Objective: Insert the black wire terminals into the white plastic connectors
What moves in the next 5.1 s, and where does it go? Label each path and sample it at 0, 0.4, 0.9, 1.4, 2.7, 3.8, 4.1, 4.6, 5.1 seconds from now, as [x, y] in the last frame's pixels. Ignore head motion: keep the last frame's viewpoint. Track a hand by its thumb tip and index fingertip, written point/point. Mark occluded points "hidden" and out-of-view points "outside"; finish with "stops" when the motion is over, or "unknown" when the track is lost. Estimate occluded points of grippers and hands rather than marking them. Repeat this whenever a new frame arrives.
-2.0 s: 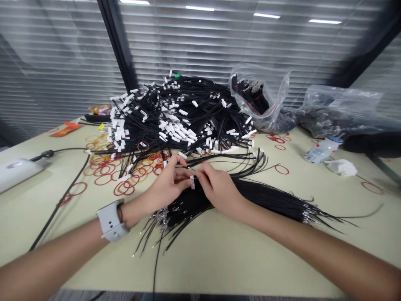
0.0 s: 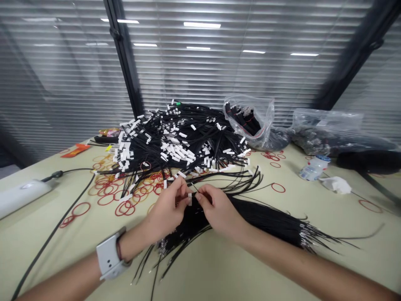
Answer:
black wire harness with white connectors: [231, 191] [229, 190] [231, 188] [230, 192] [229, 190] [240, 196] [242, 197] [247, 197] [248, 198]
left hand: [189, 199]/[183, 197] [187, 200]/[182, 199] [188, 200]/[184, 193] [190, 203]/[186, 194] [186, 188]/[192, 186] [182, 192]/[184, 184] [183, 194]/[186, 188] [187, 196]/[189, 188] [188, 196]/[189, 188]
right hand: [198, 193]/[201, 202] [195, 195]/[195, 204] [199, 202]/[199, 205] [196, 201]/[197, 205] [186, 227]/[191, 225] [203, 197]/[200, 202] [202, 195]/[201, 203] [204, 199]/[203, 205] [203, 202]/[202, 209]

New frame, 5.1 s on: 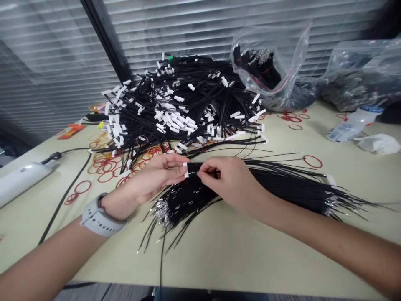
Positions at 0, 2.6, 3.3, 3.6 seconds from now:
black wire harness with white connectors: [258, 166] hidden outside outside
left hand: [187, 169]/[188, 161] [254, 182]/[241, 155] [245, 181]/[234, 155] [238, 184]/[232, 159]

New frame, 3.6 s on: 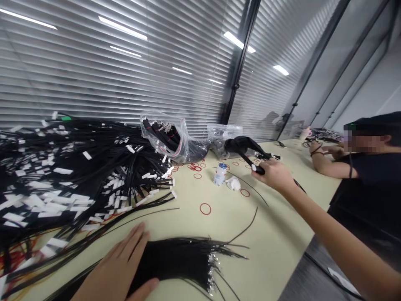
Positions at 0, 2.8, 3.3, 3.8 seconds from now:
black wire harness with white connectors: [297, 185] [256, 182] stops
black head strap mount: [248, 150] [225, 150] stops

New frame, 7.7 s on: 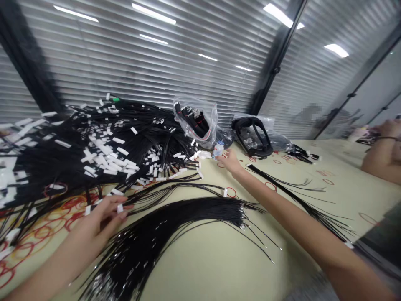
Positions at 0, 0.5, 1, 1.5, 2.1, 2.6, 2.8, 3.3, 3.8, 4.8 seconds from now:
black wire harness with white connectors: [174, 184] [175, 189] [174, 192] [174, 195] [176, 196] stops
left hand: [128, 211]/[126, 199] [121, 211]/[123, 199] [121, 214]/[126, 202] [112, 232]/[113, 223] [120, 236]/[121, 227] [121, 239]/[122, 227] [122, 240]/[123, 228] [122, 240]/[124, 229] [123, 241]/[125, 231] [124, 242]/[127, 231]

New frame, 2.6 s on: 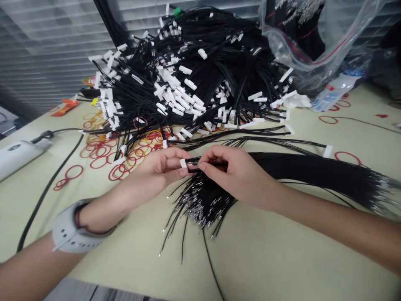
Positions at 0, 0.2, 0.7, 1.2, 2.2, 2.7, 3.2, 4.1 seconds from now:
left hand: [193, 171]/[193, 160] [194, 172]/[194, 161] [194, 171]/[195, 162] [195, 172]/[195, 165] [196, 174]/[198, 165] [197, 174]/[198, 166] [197, 175]/[198, 168] [198, 176]/[199, 170]
right hand: [202, 164]/[201, 170] [202, 165]/[200, 171] [201, 166]/[200, 176] [201, 165]/[206, 174] [202, 165]/[208, 174] [201, 167]/[206, 175] stops

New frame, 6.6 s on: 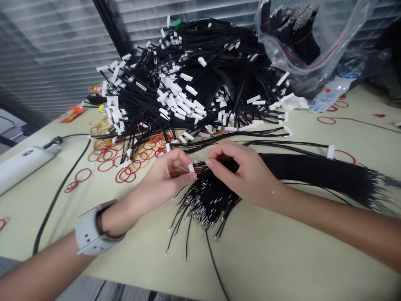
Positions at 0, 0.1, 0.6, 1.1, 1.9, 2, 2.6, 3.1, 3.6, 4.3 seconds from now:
left hand: [200, 174]/[191, 169] [199, 174]/[191, 169] [200, 175]/[192, 169] [202, 178]/[195, 173] [200, 173]/[191, 167] [200, 173]/[191, 167] [194, 165]/[190, 158] [193, 161]/[188, 153] [191, 162]/[188, 155] [195, 169]/[191, 161]
right hand: [211, 159]/[213, 165] [210, 166]/[213, 171] [209, 169]/[211, 174] [206, 172]/[208, 177] [224, 173]/[221, 163] [222, 171]/[220, 164] [218, 163]/[215, 165] [213, 163]/[212, 162] [213, 172]/[189, 151] [217, 164]/[206, 160]

